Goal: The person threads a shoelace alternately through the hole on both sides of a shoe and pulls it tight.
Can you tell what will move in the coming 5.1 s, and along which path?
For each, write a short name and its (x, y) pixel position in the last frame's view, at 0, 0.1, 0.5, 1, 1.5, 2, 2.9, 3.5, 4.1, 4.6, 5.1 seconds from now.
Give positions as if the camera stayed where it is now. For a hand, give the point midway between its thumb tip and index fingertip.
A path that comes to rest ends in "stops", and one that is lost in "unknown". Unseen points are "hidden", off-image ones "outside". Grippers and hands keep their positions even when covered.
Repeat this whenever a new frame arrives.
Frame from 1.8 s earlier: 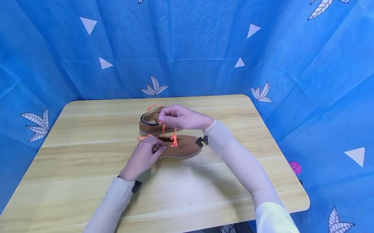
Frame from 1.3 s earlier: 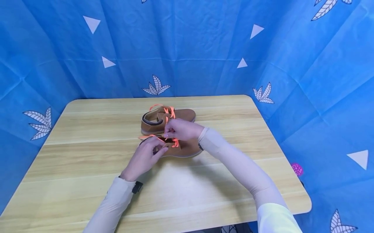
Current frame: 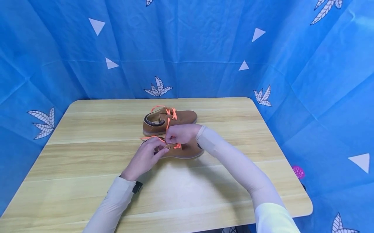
left hand: (165, 151) (165, 151) (163, 153) (168, 153) (165, 161) (158, 181) (142, 194) (135, 190) (144, 192) (142, 193) (141, 154)
right hand: (170, 142) (168, 144) (162, 145) (162, 141) (185, 145) (186, 146) (186, 145) (186, 145) (177, 136) (152, 137) (147, 113)

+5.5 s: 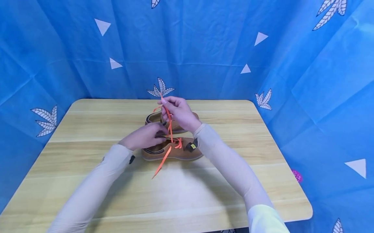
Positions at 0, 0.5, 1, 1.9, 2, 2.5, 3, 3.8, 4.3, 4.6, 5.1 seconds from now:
brown leather shoe: (174, 150) (167, 141) stops
orange shoelace: (172, 141) (151, 119) (154, 121) (151, 120) (152, 121) (153, 124) (151, 118) (155, 116) (157, 113) stops
left hand: (164, 139) (163, 129) (163, 129) (164, 124) (165, 126) (163, 126) (157, 116) (139, 95) (135, 98) (133, 101) (129, 120)
right hand: (157, 103) (166, 120) (168, 132) (164, 132) (164, 132) (168, 129) (180, 141) stops

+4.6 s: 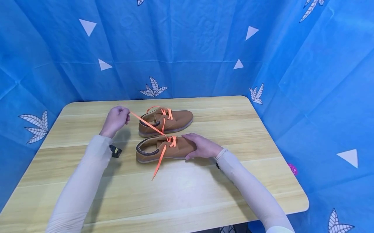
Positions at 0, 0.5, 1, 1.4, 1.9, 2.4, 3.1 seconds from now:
brown leather shoe: (168, 149) (169, 149) (168, 148) (168, 147) (166, 143) (164, 137) (164, 135)
left hand: (125, 111) (124, 131) (127, 140) (136, 157) (137, 151) (133, 144) (133, 143)
right hand: (182, 147) (182, 147) (183, 145) (192, 144) (190, 142) (186, 137) (186, 132)

